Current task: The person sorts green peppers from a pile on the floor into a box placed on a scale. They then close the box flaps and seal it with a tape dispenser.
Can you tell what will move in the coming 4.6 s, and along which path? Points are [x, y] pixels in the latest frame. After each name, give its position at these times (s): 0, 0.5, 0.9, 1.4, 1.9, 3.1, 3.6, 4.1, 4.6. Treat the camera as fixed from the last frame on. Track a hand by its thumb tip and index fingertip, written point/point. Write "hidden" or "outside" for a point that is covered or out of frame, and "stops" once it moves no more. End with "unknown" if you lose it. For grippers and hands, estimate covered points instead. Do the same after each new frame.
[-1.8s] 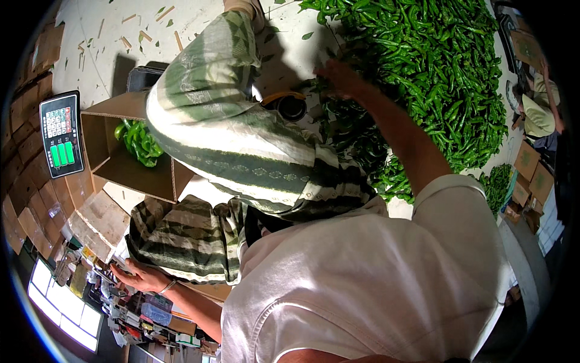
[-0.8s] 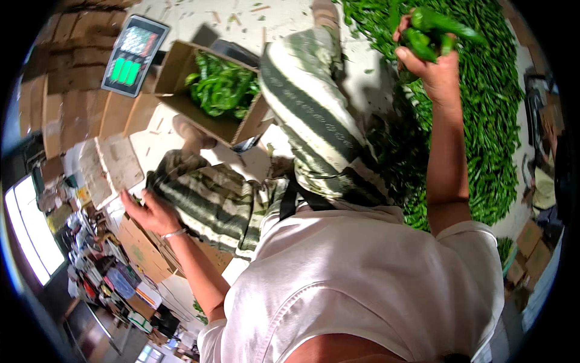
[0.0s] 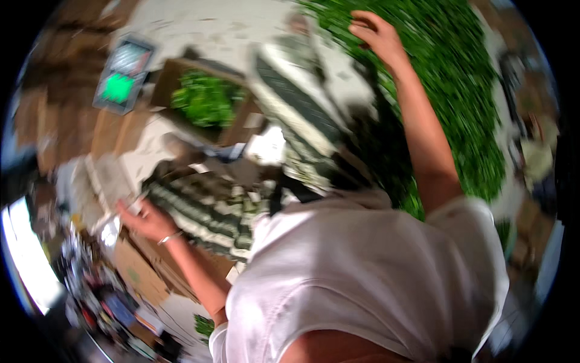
handful of green peppers: hidden hidden hidden hidden hidden [453, 101] outside [167, 102] [164, 111]
left hand: [140, 195]/[122, 197] [130, 197]/[110, 199] [129, 188]/[106, 188] [128, 184]/[107, 184] [130, 183]/[111, 179] [135, 190]/[115, 188] [138, 197]/[117, 197] [138, 203]/[119, 202] [140, 200]/[122, 198]
right hand: [356, 31]/[358, 15] [396, 136]/[409, 109] [400, 128]/[399, 94] [405, 119]/[389, 89] [402, 125]/[387, 107] [450, 99]/[454, 82] outside [181, 86]/[163, 67] [246, 13]/[241, 6]

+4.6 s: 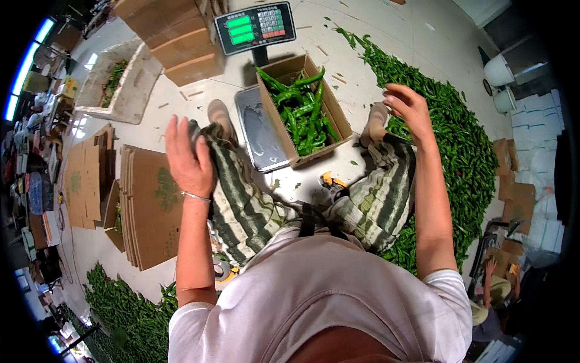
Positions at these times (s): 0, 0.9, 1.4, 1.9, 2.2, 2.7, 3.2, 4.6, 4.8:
open cardboard box: [303, 111] [280, 120] [282, 124] [277, 128] stops
left hand: [199, 137]/[186, 119] [254, 135]/[243, 129] [243, 131]/[235, 129] [268, 125]/[271, 102] [262, 116]/[265, 99] [247, 102]/[245, 99] [277, 124]/[267, 108] [270, 154]/[277, 134] [270, 156]/[275, 134]
right hand: [388, 96]/[386, 87] [376, 96]/[371, 90] [351, 111]/[352, 100] [340, 112]/[341, 101] [336, 114]/[337, 103] [340, 111]/[342, 100] [336, 110]/[338, 99] [367, 232]/[385, 219] [368, 236]/[387, 222]

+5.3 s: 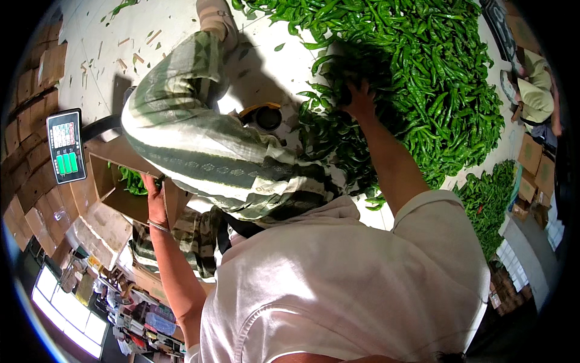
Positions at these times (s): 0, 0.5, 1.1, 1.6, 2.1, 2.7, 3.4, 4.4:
handful of green peppers: hidden hidden hidden [393, 43] [89, 222] hidden hidden hidden
left hand: [170, 182]/[150, 164] [170, 182]/[156, 166] [159, 178]/[145, 167] [111, 234]/[103, 230] [125, 220]/[123, 214] [122, 223]/[120, 213] [169, 163]/[151, 144] [166, 156]/[147, 138]
right hand: [344, 107]/[348, 80] [343, 109]/[346, 80] [357, 97]/[361, 77] [374, 33]/outside [96, 227]/[53, 209] [108, 179]/[97, 164] [112, 84]/[105, 73] [114, 94]/[108, 83]

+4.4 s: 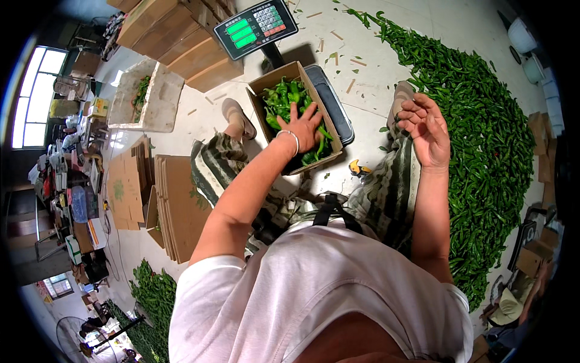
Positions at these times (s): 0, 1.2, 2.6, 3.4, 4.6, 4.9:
handful of green peppers: hidden hidden hidden hidden [470, 137] [312, 111]
left hand: [317, 137]/[316, 112] [308, 122]/[309, 125] [288, 146]/[299, 121] [239, 133]/[228, 112] [208, 149]/[186, 135] [208, 151]/[188, 137]
right hand: [430, 116]/[414, 95] [440, 119]/[423, 96] [382, 237]/[404, 221] [415, 250]/[435, 246] [472, 129]/[482, 118] [303, 105]/[312, 83]

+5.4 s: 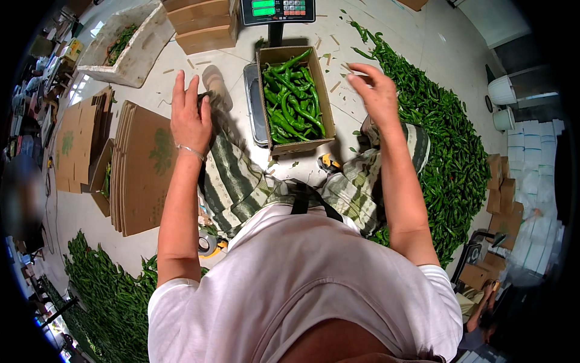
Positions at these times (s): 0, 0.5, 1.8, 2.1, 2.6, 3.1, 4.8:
left hand: [205, 97]/[198, 75] [243, 97]/[249, 79] [265, 77]/[266, 72] [255, 79]/[263, 75] [262, 86]/[262, 80] [212, 29]/[208, 23] [276, 110]/[289, 89]
right hand: [349, 78]/[351, 68] [415, 90]/[410, 84] [416, 92]/[407, 84] [422, 95]/[414, 86] [421, 94]/[413, 85] [419, 93]/[411, 84] [384, 270]/[392, 273]

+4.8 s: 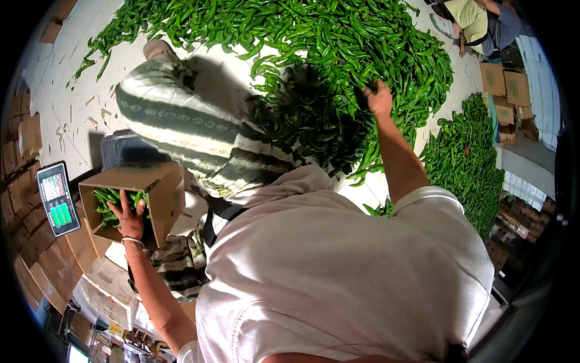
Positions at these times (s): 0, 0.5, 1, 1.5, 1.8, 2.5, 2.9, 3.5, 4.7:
open cardboard box: [131, 203] [131, 203] [131, 203] [131, 203] [131, 203] [131, 203] [131, 203] [131, 203] [116, 199]
handful of green peppers: hidden hidden hidden outside [59, 196] hidden hidden hidden hidden
left hand: [141, 205]/[122, 191] [138, 240]/[129, 233] [140, 251]/[129, 248] [126, 265]/[115, 266] [124, 260]/[114, 264] [125, 265]/[115, 267] [127, 267]/[118, 266] [126, 248]/[122, 248] [129, 224]/[130, 228]
right hand: [362, 89]/[372, 78] [350, 113]/[350, 90] [358, 93]/[367, 85] outside [66, 221]/[48, 179] [79, 145]/[79, 138] [91, 96]/[80, 104] [103, 94]/[93, 99] [119, 160]/[125, 154]

